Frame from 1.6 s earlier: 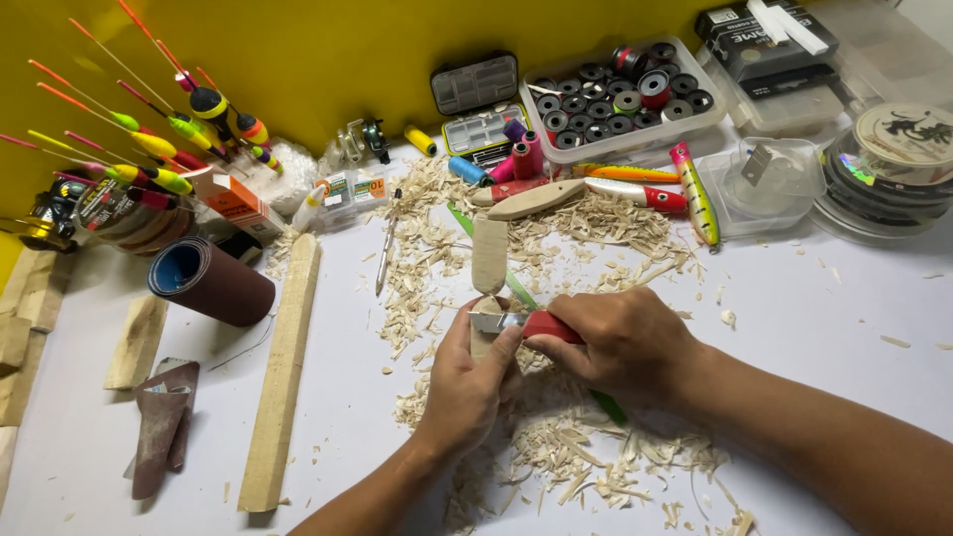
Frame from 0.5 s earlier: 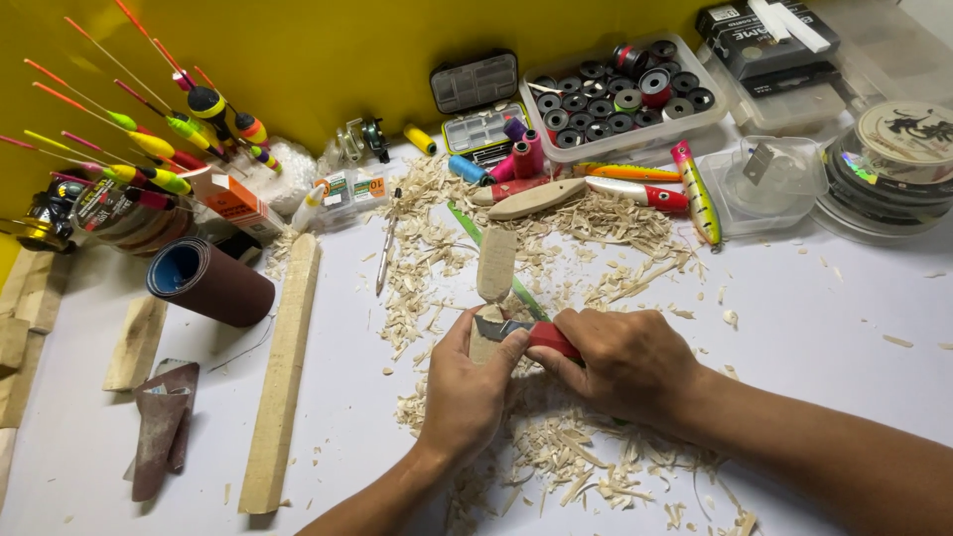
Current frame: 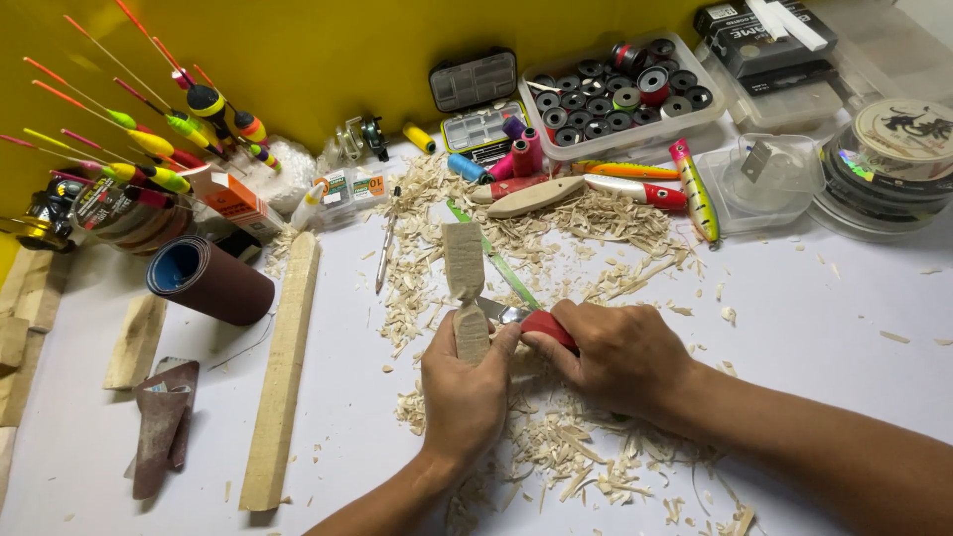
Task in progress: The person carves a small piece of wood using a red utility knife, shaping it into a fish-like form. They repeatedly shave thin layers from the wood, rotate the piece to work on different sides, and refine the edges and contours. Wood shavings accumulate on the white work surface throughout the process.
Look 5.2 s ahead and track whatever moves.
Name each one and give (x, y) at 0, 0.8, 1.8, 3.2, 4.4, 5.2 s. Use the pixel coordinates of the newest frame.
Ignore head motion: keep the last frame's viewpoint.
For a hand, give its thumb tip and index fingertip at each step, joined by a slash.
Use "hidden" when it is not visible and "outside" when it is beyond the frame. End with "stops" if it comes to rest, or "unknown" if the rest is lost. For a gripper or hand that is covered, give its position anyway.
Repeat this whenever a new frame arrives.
carved wood piece: (468, 295) (494, 292) stops
left hand: (515, 324)/(505, 331) (527, 330)/(530, 313) (532, 328)/(530, 323) (530, 327)/(527, 324) (527, 331)/(529, 328) (529, 329)/(517, 351)

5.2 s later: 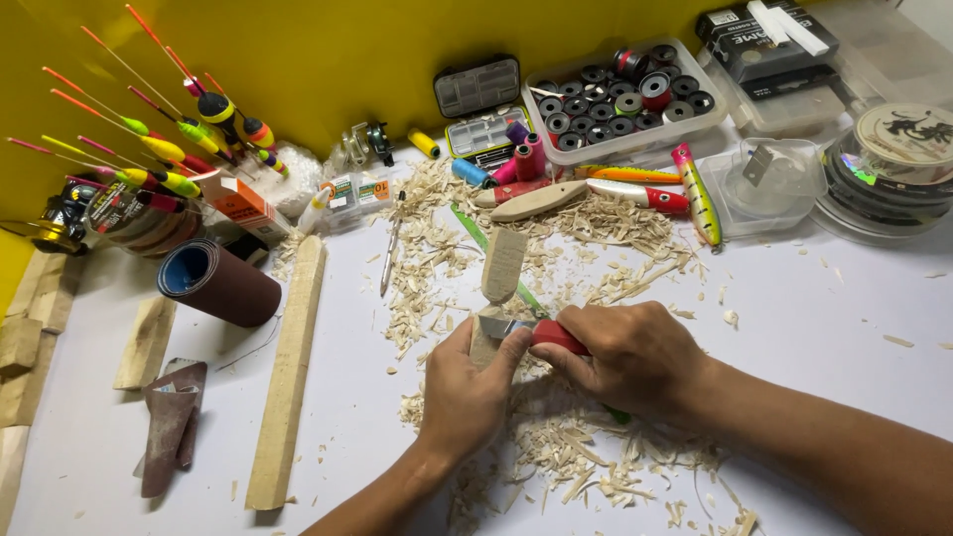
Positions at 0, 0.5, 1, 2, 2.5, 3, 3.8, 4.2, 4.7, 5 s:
carved wood piece: (496, 299) (500, 303) (499, 302) (490, 296) (542, 324) (552, 318) (560, 319) (557, 320) (568, 292) (567, 289)
red utility knife: (548, 332) (549, 335) (548, 335) (545, 337) (604, 261) (612, 253) (631, 243) (630, 241) (652, 231) (654, 230)
pile of wood shavings: (563, 445) (563, 445) (563, 445) (563, 445) (563, 445) (563, 445) (565, 441) (543, 391) (526, 371) (523, 365)
left hand: (529, 331)/(518, 353) (527, 334)/(521, 355) (527, 334)/(526, 344) (519, 331)/(515, 301) (553, 364)/(549, 353) (537, 350)/(542, 324) outside (606, 519)/(633, 444) (466, 392)/(446, 335) (510, 397)/(447, 311)
right hand: (539, 355)/(578, 342) (540, 358)/(577, 344) (540, 357)/(577, 344) (535, 358)/(575, 346) (558, 296)/(568, 298) (571, 275)/(600, 299) (601, 242)/(608, 283) (600, 242)/(605, 282) (619, 224)/(616, 271) (620, 224)/(617, 273)

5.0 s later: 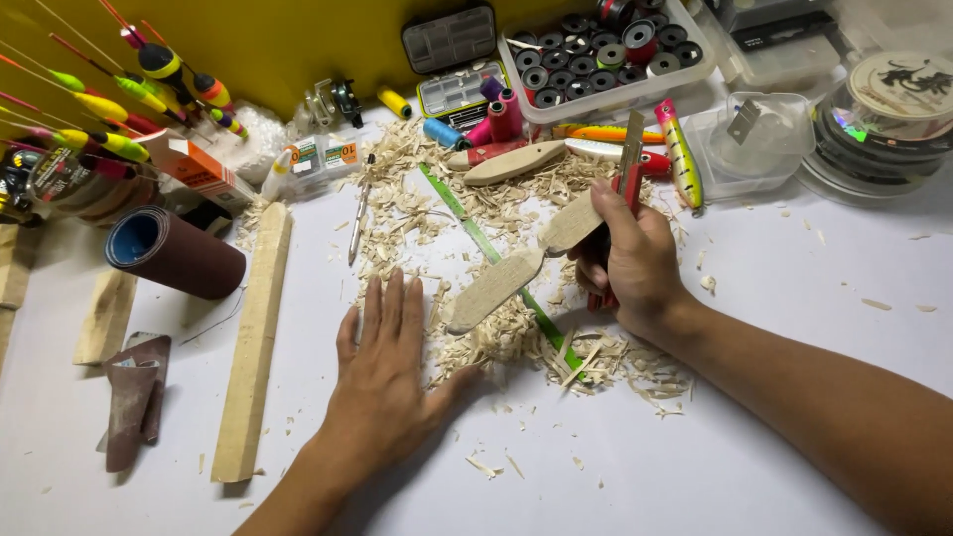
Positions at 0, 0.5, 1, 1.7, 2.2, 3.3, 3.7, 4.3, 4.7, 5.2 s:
carved wood piece: (538, 255) (537, 259) (534, 281) (494, 245) (476, 263) (486, 270) (474, 261) (480, 264) (477, 263) (496, 275)
red utility knife: (628, 191) (621, 191) (599, 201) (534, 249) (550, 292) (543, 300) (545, 291) (545, 293) (545, 288) (562, 288)
pile of wood shavings: (499, 335) (424, 302) stops
left hand: (478, 367)/(414, 280) (506, 346)/(446, 220) (537, 329)/(538, 297) (507, 277)/(506, 258) (516, 307)/(501, 270) (505, 298)/(509, 269) (502, 278)/(502, 262) (498, 275)/(499, 269) (505, 279)/(498, 275) (526, 304)/(512, 320)
right hand: (593, 184)/(589, 237) (589, 187)/(585, 238) (569, 200)/(561, 242) (529, 264)/(528, 263) (528, 303)/(543, 293) (525, 313)/(550, 311) (518, 300)/(540, 295) (524, 303)/(541, 290) (524, 304)/(543, 286) (561, 285)/(599, 319)

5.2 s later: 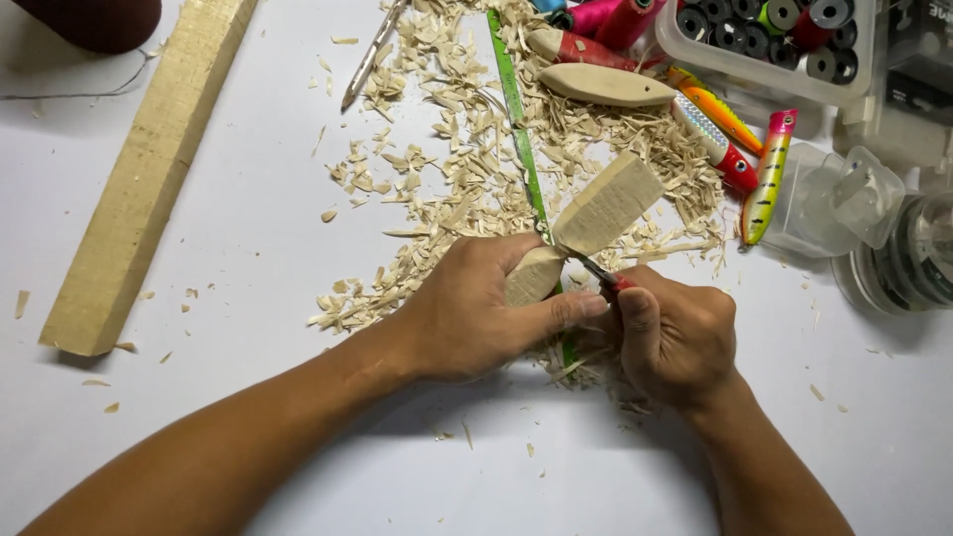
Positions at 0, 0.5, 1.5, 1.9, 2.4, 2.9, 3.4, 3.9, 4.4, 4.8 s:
carved wood piece: (567, 244) (565, 242) (560, 231) (563, 238) (558, 230) (559, 227) (561, 229) (566, 229) (561, 221) (565, 229)
left hand: (596, 304)/(558, 306) (597, 305)/(540, 322) (597, 311)/(521, 306) (572, 295)/(564, 277) (574, 285)/(567, 278) (577, 286)/(574, 254) (580, 282)/(579, 251) (594, 269)/(552, 284) (597, 268)/(557, 269) (589, 285)/(561, 305)
right hand: (633, 291)/(633, 332) (629, 288)/(639, 344) (591, 303)/(598, 303) (583, 301)/(602, 302) (582, 285)/(600, 290) (587, 294)/(598, 292) (590, 292)/(601, 291) (576, 295)/(603, 283) (576, 291)/(610, 277) (581, 299)/(618, 283)

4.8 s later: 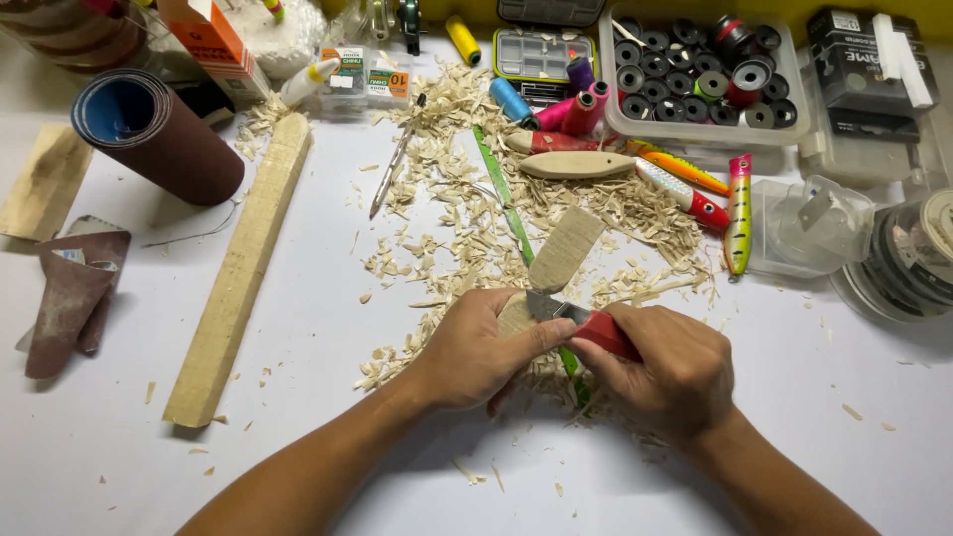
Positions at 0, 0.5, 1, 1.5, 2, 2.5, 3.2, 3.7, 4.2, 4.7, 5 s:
left hand: (571, 328)/(554, 347) (573, 331)/(544, 330) (565, 328)/(558, 293) (560, 320)/(558, 309) (563, 323)/(548, 298) (569, 327)/(535, 328) (574, 335)/(524, 355) (572, 331)/(554, 336) (573, 328)/(563, 331) (569, 333)/(540, 299) (575, 345)/(575, 325)
right hand: (573, 341)/(605, 324) (607, 336)/(592, 330) (577, 339)/(591, 329) (572, 340)/(596, 335) (576, 340)/(590, 334) (576, 345)/(588, 331) (582, 349)/(594, 341) (576, 350)/(594, 335) (577, 343)/(597, 331) (593, 348)/(595, 334) (617, 339)/(624, 369)

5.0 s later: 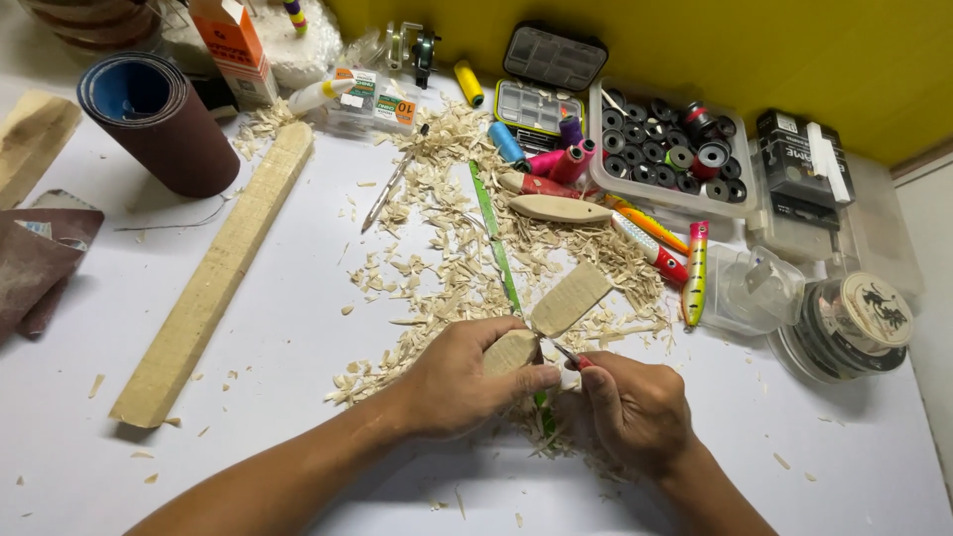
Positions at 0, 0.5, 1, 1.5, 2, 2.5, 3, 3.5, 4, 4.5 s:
carved wood piece: (543, 325) (539, 330) (532, 316) (529, 308) (521, 297) (555, 353) (561, 336) (567, 337) (573, 321) (495, 331)
red utility knife: (584, 365) (577, 368) (584, 367) (586, 361) (591, 339) (654, 336) (658, 330) (666, 322) (671, 323) (584, 396)
left hand: (555, 374)/(554, 356) (570, 395)/(511, 388) (572, 385)/(519, 358) (530, 375)/(516, 369) (527, 337)/(520, 324) (505, 370)/(518, 350) (508, 359)/(517, 320) (549, 365)/(519, 323) (512, 332)/(495, 293) (505, 344)/(497, 261)
right hand: (592, 372)/(594, 403) (581, 372)/(591, 413) (574, 382)/(580, 367) (578, 373)/(579, 360) (573, 351)/(593, 328) (621, 347)/(608, 322) (620, 339)/(610, 301) (646, 325)/(624, 337) (663, 315)/(627, 355) (563, 416)/(570, 426)

